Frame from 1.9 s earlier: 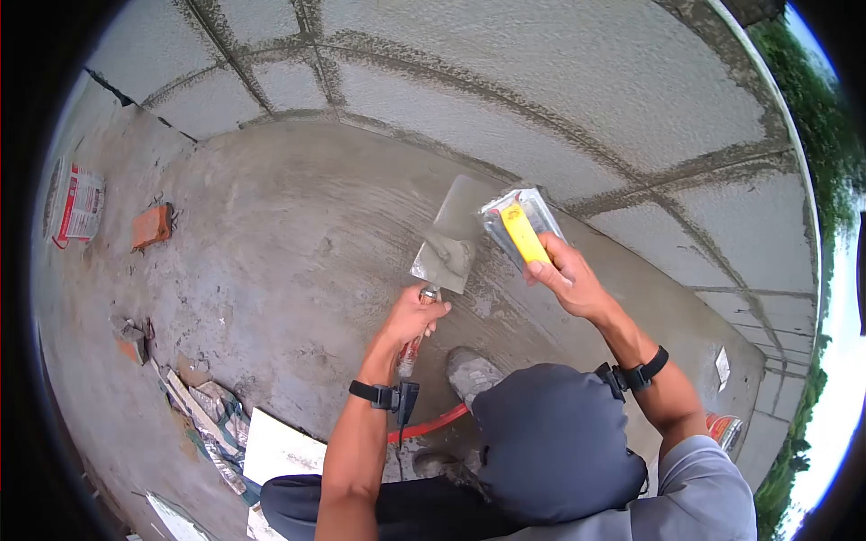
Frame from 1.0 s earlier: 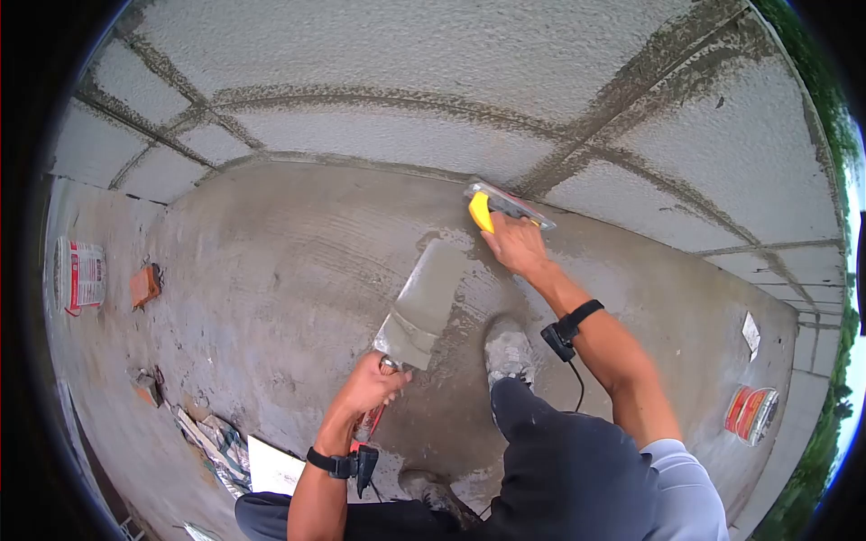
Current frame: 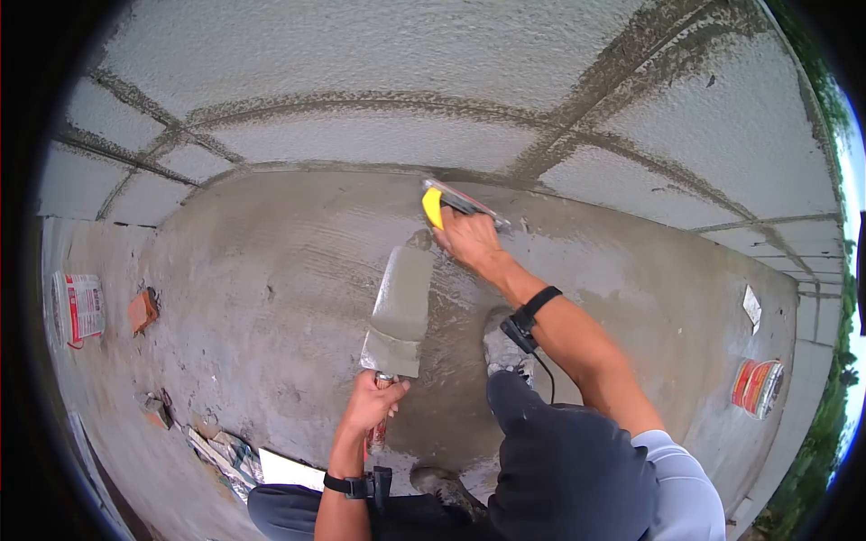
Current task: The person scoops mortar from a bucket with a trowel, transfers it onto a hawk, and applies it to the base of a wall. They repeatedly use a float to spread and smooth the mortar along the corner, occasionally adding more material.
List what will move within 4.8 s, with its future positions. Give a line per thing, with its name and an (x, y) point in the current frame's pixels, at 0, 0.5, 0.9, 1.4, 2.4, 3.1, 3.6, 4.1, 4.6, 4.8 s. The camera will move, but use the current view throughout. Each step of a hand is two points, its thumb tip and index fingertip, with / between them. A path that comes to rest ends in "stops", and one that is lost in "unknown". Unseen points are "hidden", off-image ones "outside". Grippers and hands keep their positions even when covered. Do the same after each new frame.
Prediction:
steel trowel with reddish handle: (396, 331) (402, 325) (429, 301) (494, 278) (430, 305) (470, 315) (421, 287) (432, 291) (484, 295) (514, 285)
red float with yellow handle: (457, 207) (573, 224) (529, 287) (527, 323) (578, 208) (530, 295) (554, 226) (593, 219) (620, 269) (601, 333)
left hand: (407, 385)/(399, 391) (411, 380)/(403, 383) (434, 351)/(422, 351) (450, 341)/(438, 332) (417, 351)/(408, 345) (483, 369)/(470, 366) (448, 345)/(437, 346) (450, 348)/(438, 347) (488, 350)/(477, 346) (511, 342)/(500, 336)
right hand: (441, 230)/(456, 220) (550, 238)/(565, 235) (530, 325)/(533, 305) (519, 366)/(528, 339) (568, 229)/(575, 218) (568, 284)/(539, 291) (536, 254)/(545, 244) (577, 238)/(588, 233) (621, 296)/(621, 287) (593, 367)/(600, 344)

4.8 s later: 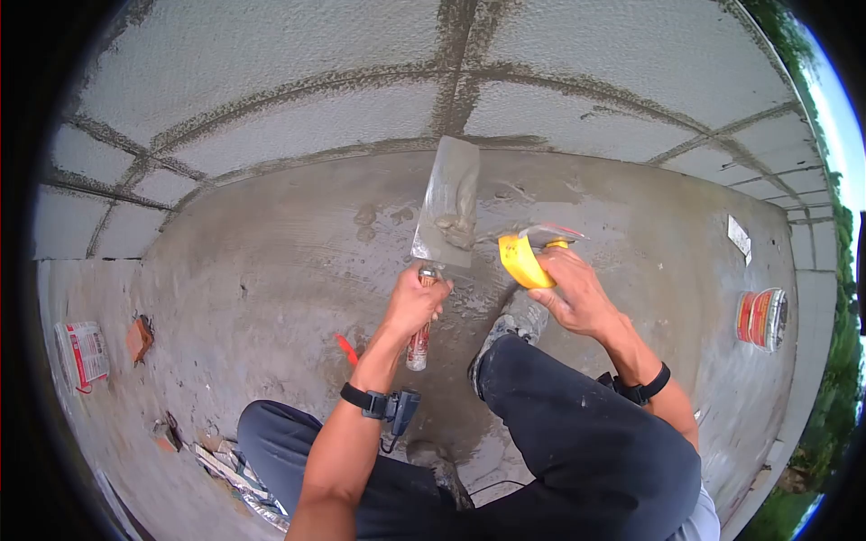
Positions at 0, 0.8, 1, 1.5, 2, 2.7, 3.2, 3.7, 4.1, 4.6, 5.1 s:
steel trowel with reddish handle: (444, 227) (544, 257) (520, 243) (536, 263) (500, 222) (538, 255) (452, 276) (419, 294) (427, 288) (443, 288) (473, 254)
red float with yellow handle: (534, 252) (614, 258) (635, 250) (611, 245) (607, 254) (606, 268) (590, 210) (564, 159) (535, 169) (577, 162) (641, 173)
left hand: (452, 284)/(441, 281) (480, 267)/(480, 249) (470, 266)/(466, 256) (539, 324)/(526, 320) (505, 288)/(492, 288) (477, 284)/(479, 265) (397, 311)/(390, 298) (387, 341)/(378, 329) (397, 334)/(388, 321) (410, 327)/(403, 314) (459, 299)/(448, 294)
right hand: (534, 289)/(537, 265) (609, 284)/(608, 271) (615, 284)/(623, 261) (659, 249)/(621, 243) (612, 292)/(604, 277) (607, 295)/(603, 280) (587, 235)/(583, 217) (558, 184)/(560, 171) (527, 195)/(530, 182) (569, 181)/(574, 171) (629, 190)/(633, 180)

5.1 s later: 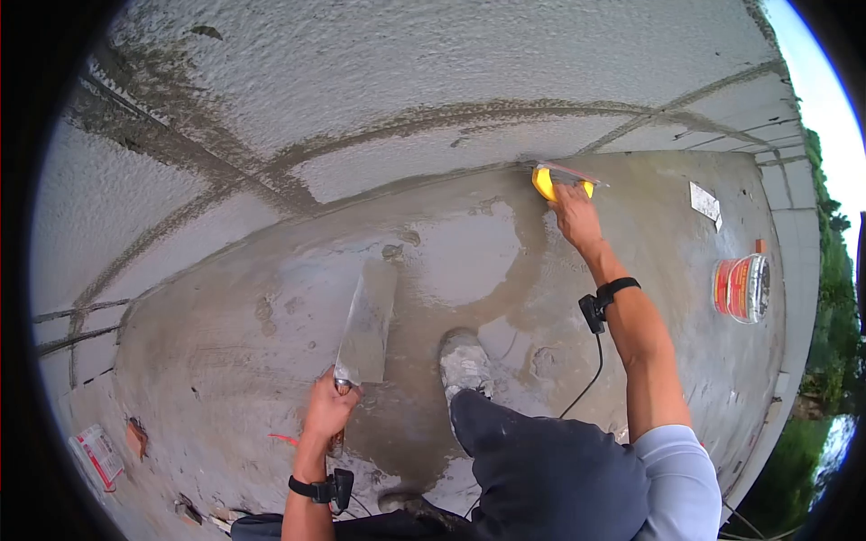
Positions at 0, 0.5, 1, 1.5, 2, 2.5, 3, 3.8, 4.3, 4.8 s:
steel trowel with reddish handle: (365, 338) (432, 334) (378, 335) (466, 342) (391, 313) (436, 305) (434, 303) (433, 344) (451, 316) (486, 294)
red float with yellow handle: (563, 180) (487, 303) (490, 326) (532, 342) (543, 196) (539, 167) (590, 183) (525, 180) (587, 163) (555, 248)
left hand: (358, 393)/(348, 387) (445, 388)/(434, 384) (389, 395)/(380, 393) (389, 373)/(383, 358) (338, 352)/(332, 337) (396, 350)/(387, 338) (404, 354)/(393, 343) (396, 392)/(389, 382) (424, 363)/(414, 356) (491, 351)/(480, 348)
right hand: (549, 205)/(554, 191) (526, 301)/(498, 291) (502, 360)/(495, 344) (538, 370)/(533, 361) (546, 224)/(539, 208) (550, 191)/(540, 174) (581, 208)/(583, 188) (519, 207)/(523, 188) (586, 188)/(586, 172) (582, 256)/(560, 246)

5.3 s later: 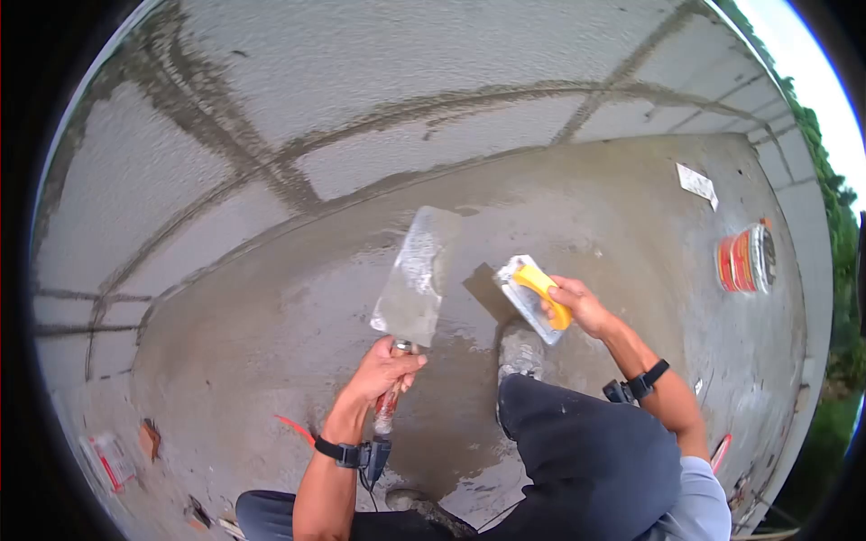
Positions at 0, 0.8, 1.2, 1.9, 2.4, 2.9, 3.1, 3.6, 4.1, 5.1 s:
steel trowel with reddish handle: (413, 293) (607, 412) (810, 400) hidden hidden (236, 442) (238, 466) (256, 454) (264, 438) (276, 407)
red float with yellow handle: (534, 298) (775, 329) hidden hidden hidden (399, 213) (393, 202) (434, 231) (393, 190) (489, 172)
left hand: (425, 356)/(415, 356) outside (779, 511)/(774, 524) unknown
right hand: (549, 289)/(537, 290) (785, 345)/(777, 332) unknown

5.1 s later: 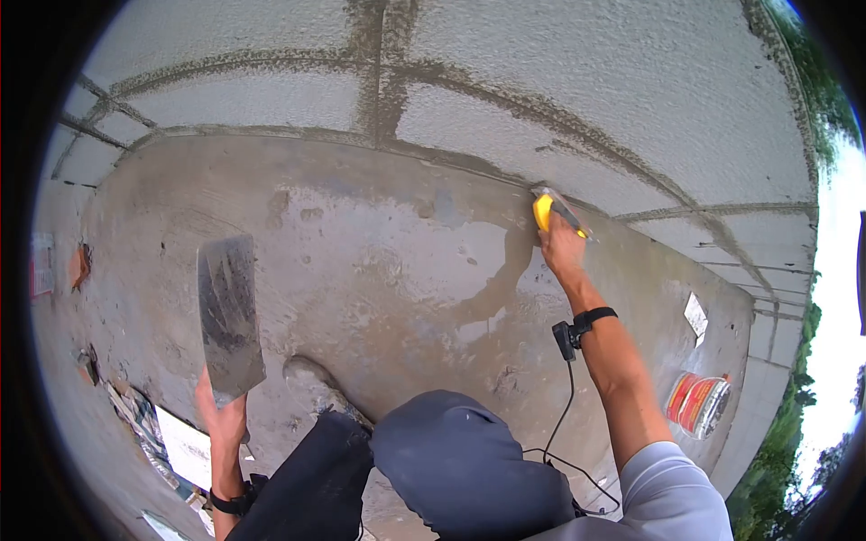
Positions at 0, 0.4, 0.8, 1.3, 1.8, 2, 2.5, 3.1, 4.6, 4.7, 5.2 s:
steel trowel with reddish handle: (230, 329) (170, 333) outside (753, 443) (738, 418) (719, 408) (725, 419) (736, 420) hidden hidden hidden
red float with yellow handle: (558, 212) (685, 361) (756, 472) (722, 507) (698, 508) (690, 510) (684, 512) (708, 485) hidden hidden hidden
left hand: (236, 376)/(228, 361) (134, 416)/(125, 397) outside (746, 486)/(751, 459) (736, 432)/(734, 421) (717, 422)/(713, 414) (723, 425)/(722, 422) (733, 435)/(734, 422) unknown
right hand: (543, 235)/(553, 219) (671, 387)/(683, 367) (743, 495)/(750, 478) (717, 517)/(718, 512) (697, 513)/(696, 511) (690, 514)/(689, 512) (685, 516)/(683, 515) (707, 489)/(708, 486) unknown

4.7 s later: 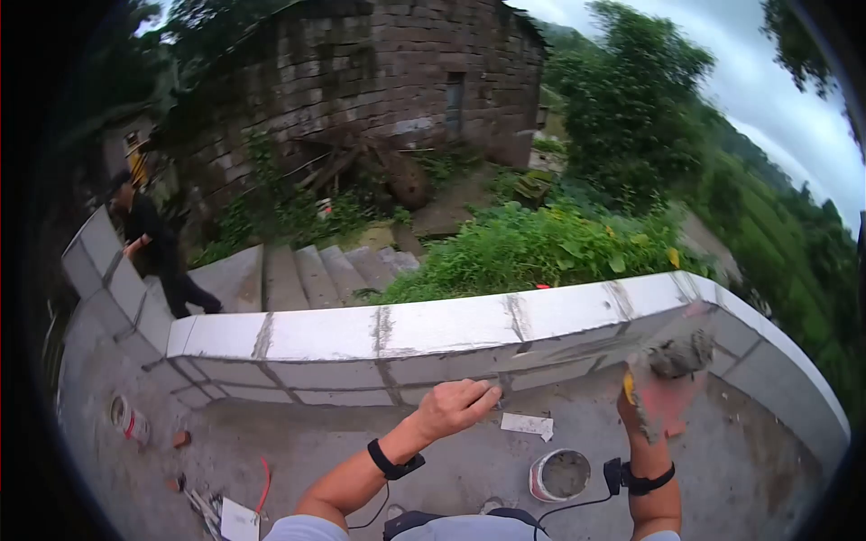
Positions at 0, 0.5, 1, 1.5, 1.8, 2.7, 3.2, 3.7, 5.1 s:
steel trowel with reddish handle: (548, 361) (384, 312) (434, 310) (465, 369) (445, 408) (419, 429) (409, 439) (409, 441) (407, 448)
red float with yellow handle: (666, 376) (639, 335) (555, 360) (513, 348) (477, 396) (474, 404) (453, 404) (451, 416) (425, 412)
left hand: (486, 401)/(497, 391) (348, 386)/(328, 358) (376, 353)/(404, 368) (432, 390)/(457, 421) (418, 429)/(437, 455) (414, 449)/(412, 449) (408, 456)/(407, 456) (408, 459)/(406, 458) (399, 465)/(396, 463)
right hand: (628, 361)/(651, 343) (592, 345)/(602, 324) (525, 350)/(556, 317) (556, 354)/(524, 342) (513, 392)/(489, 390) (467, 413)/(469, 407) (453, 411)/(450, 404) (452, 426)/(450, 418) (425, 422)/(421, 413)

